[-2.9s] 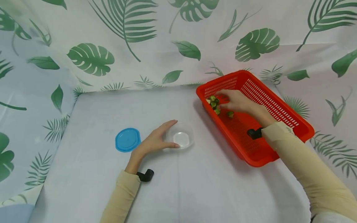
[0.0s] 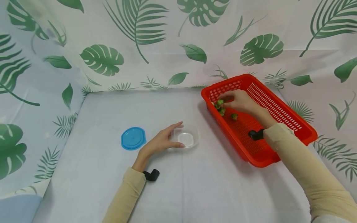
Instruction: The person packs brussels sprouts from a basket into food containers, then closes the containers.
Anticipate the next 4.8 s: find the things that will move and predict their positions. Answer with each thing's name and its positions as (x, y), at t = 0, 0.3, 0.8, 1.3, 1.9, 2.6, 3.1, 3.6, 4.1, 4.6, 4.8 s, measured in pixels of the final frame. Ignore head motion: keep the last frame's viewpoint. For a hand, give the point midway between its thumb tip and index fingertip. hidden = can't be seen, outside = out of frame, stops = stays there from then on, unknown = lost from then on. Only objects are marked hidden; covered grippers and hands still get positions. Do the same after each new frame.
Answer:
light green brussels sprout: (220, 102) (221, 102) (221, 104) (213, 108) (204, 114) (191, 119) (184, 124) (181, 128) (177, 131) (174, 133) (174, 133)
left hand: (190, 133) (190, 133) (190, 134) (189, 134) (187, 134) (182, 133) stops
right hand: (226, 102) (226, 103) (226, 104) (217, 109) (209, 114) (196, 121) (190, 126) (185, 129) (182, 133) (179, 133) (180, 134)

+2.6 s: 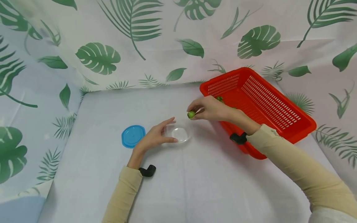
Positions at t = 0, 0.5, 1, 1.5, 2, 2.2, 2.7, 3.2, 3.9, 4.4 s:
light green brussels sprout: (191, 115) (184, 119) (180, 124) (177, 127) (174, 129) stops
right hand: (196, 116) (189, 121) (185, 125) (182, 128) stops

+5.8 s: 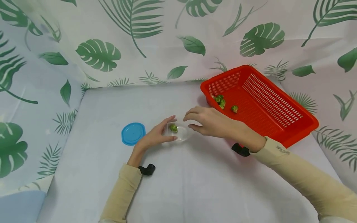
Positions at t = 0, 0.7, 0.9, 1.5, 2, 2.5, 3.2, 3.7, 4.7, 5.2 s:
right hand: (193, 125) (210, 106) (215, 102) (221, 100) (225, 102) stops

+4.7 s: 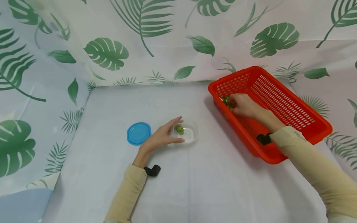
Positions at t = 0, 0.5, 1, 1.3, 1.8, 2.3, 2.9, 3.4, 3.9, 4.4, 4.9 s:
green brussels sprout: (231, 104) (232, 104) (230, 104) (230, 103) (230, 104) (230, 104) (232, 102) (234, 101) (233, 100) (226, 101) (212, 104)
right hand: (234, 107) (234, 106) (235, 105) (236, 104) (236, 105) (234, 104) (237, 103) (239, 103) (238, 102) (230, 102) (216, 105)

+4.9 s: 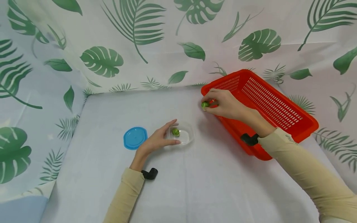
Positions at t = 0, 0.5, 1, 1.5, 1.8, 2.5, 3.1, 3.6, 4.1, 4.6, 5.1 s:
green brussels sprout: (205, 105) (198, 111) (191, 117) (187, 121) (186, 123) (182, 128) hidden hidden (180, 126) (181, 128) (181, 129)
right hand: (208, 106) (202, 113) (196, 119) (192, 123) (191, 125) (186, 129) stops

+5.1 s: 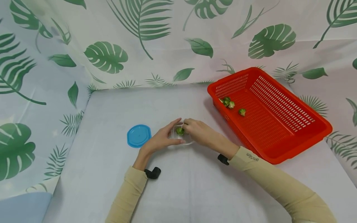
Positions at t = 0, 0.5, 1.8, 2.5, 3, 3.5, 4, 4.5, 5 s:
right hand: (192, 130) (192, 130) (209, 113) (226, 97) (231, 101) (231, 102) (231, 103) (234, 102) (234, 98)

